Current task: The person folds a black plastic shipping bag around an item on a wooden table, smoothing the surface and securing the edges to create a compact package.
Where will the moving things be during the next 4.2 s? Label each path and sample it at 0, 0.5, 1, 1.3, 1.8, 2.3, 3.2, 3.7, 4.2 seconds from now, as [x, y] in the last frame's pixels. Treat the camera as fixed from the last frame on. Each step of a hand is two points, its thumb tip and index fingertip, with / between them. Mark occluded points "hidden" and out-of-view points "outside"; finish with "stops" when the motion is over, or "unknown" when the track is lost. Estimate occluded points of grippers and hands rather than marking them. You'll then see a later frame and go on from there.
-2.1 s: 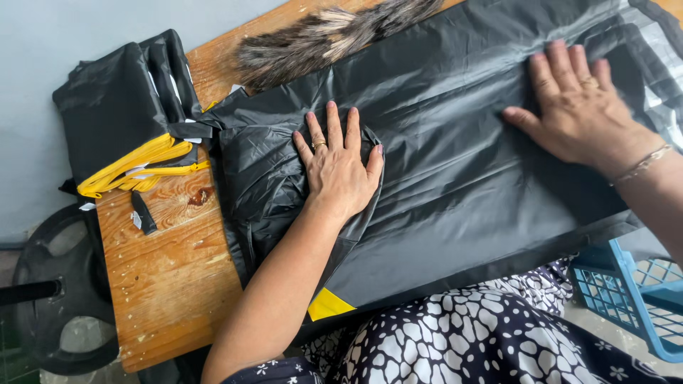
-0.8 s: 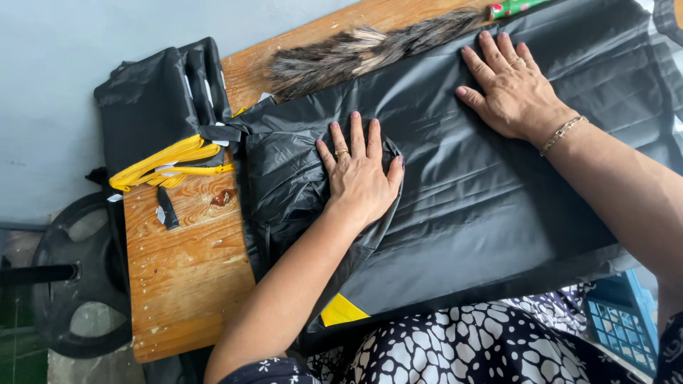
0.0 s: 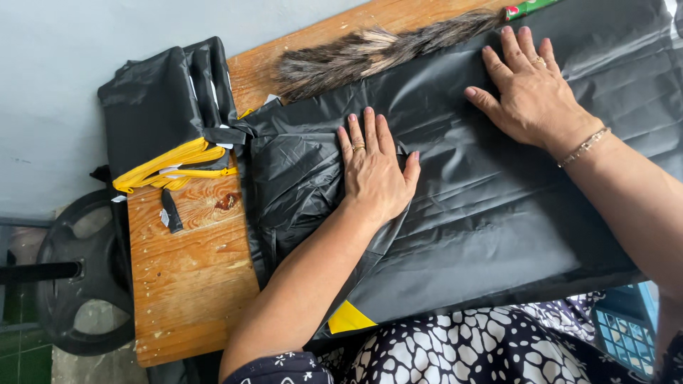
large black plastic sheet with yellow patch: [464, 171] [472, 175] [471, 174] [464, 174] [462, 180] [455, 187] stops
left hand: [415, 155]/[378, 116] [416, 164]/[386, 116] [417, 156]/[385, 117] [413, 158]/[382, 118] [417, 156]/[384, 117] [414, 157]/[380, 118] [347, 155]/[316, 123] [380, 152]/[344, 106] [404, 181]/[383, 137]
right hand: [469, 92]/[488, 48] [379, 142]/[381, 100] [502, 80]/[542, 27] [381, 137]/[389, 96] [463, 126]/[470, 81] [410, 184]/[401, 136] [405, 190]/[389, 150] [403, 189]/[388, 149] [410, 196]/[387, 163]

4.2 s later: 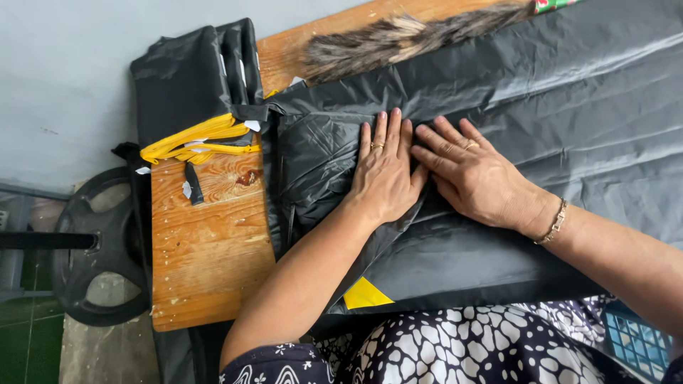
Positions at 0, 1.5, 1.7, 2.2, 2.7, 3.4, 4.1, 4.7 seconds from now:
large black plastic sheet with yellow patch: [480, 171] [470, 179] [471, 177] [474, 179] [482, 173] [470, 171] [468, 205] [471, 205]
left hand: [427, 166]/[407, 123] [431, 168]/[409, 124] [430, 173]/[409, 125] [431, 166]/[406, 125] [432, 167]/[411, 136] [438, 172]/[419, 143] [416, 176]/[413, 159] [404, 217]/[404, 208]
right hand: [432, 181]/[411, 147] [423, 96]/[424, 92] [425, 198]/[427, 190] [456, 274]/[437, 231] [438, 87]/[432, 86] [408, 83]/[412, 65] [467, 140]/[471, 157] [447, 190]/[453, 184]

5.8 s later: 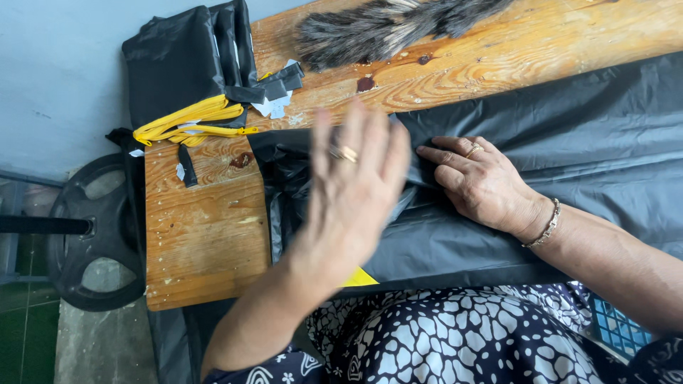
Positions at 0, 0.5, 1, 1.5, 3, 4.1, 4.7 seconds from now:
large black plastic sheet with yellow patch: [475, 192] [488, 190] [488, 191] [492, 192] [461, 172] [455, 180] [466, 185]
left hand: [376, 178]/[401, 125] [321, 137]/[325, 145] [322, 172]/[324, 179] [388, 184]/[379, 133] [418, 148]/[410, 104] [421, 148]/[404, 102] [422, 155]/[384, 105]
right hand: [442, 176]/[441, 177] [439, 174]/[444, 179] [447, 183]/[437, 155] [439, 177]/[436, 167] [396, 154]/[408, 98] [504, 80]/[553, 38] [441, 136]/[454, 83]

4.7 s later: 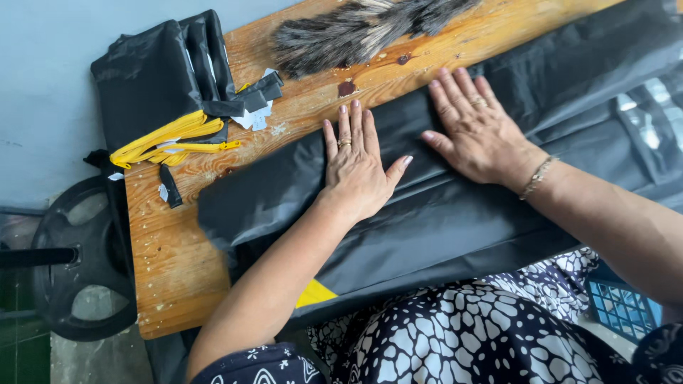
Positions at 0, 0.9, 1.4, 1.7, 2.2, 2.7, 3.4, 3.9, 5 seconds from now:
large black plastic sheet with yellow patch: [454, 183] [458, 181] [449, 182] [452, 182] [457, 186] [456, 183] [455, 183] [452, 183] [479, 171]
left hand: [407, 157]/[365, 110] [417, 180]/[397, 195] [378, 194]/[339, 168] [367, 192]/[345, 175] [372, 244]/[348, 216] [400, 216]/[365, 206] [359, 171]/[320, 135] [359, 178]/[322, 139] [411, 159]/[394, 112]
right hand: [425, 136]/[433, 82] [406, 187]/[377, 144] [407, 168]/[383, 146] [406, 189]/[387, 165] [402, 191]/[388, 166] [390, 199]/[372, 187] [381, 207]/[363, 196] [392, 192]/[374, 152] [406, 165]/[412, 104]

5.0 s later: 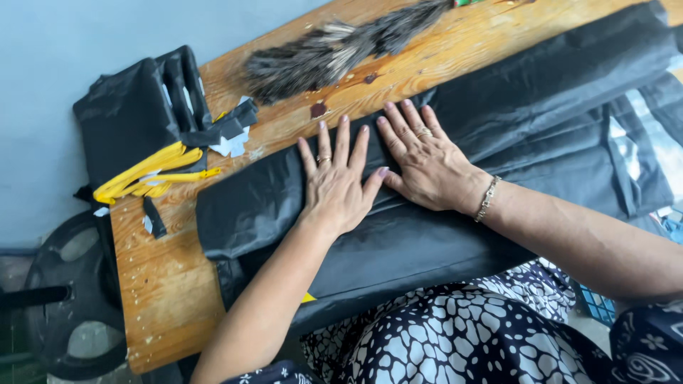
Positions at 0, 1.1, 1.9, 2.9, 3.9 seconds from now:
large black plastic sheet with yellow patch: [448, 179] [426, 182] [417, 160] [414, 158] [408, 147]
left hand: [383, 173]/[364, 129] [361, 166]/[342, 126] [374, 178]/[369, 145] [362, 177]/[368, 152] [360, 191]/[369, 178]
right hand: [379, 178]/[380, 120] [453, 136]/[467, 76] [403, 164]/[393, 144] [406, 152]/[417, 162] [394, 208]/[393, 213]

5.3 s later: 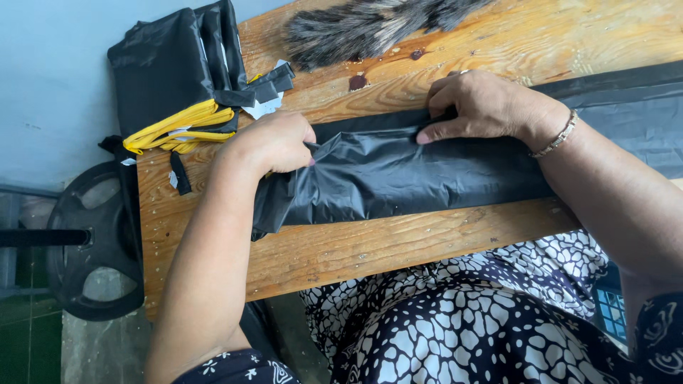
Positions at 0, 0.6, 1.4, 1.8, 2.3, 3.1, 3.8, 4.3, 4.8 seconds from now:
large black plastic sheet with yellow patch: [464, 160] [470, 161] [463, 172] [457, 171] [458, 174] [453, 175] [457, 167] [452, 164] [454, 160]
left hand: [308, 164]/[295, 165] [397, 149]/[389, 125] [376, 137]/[351, 148] [381, 154]/[352, 150] [388, 173]/[370, 156] [383, 172]/[370, 156] [377, 151]/[373, 133] [370, 145]/[364, 144] [367, 143]/[360, 126]
right hand: [422, 143]/[449, 124] [422, 128]/[445, 124] [510, 133]/[519, 121] [541, 99]/[543, 87] [566, 95]/[558, 93] [517, 191]/[532, 158] [543, 120]/[571, 127] [565, 99]/[623, 107] [563, 57]/[612, 87]

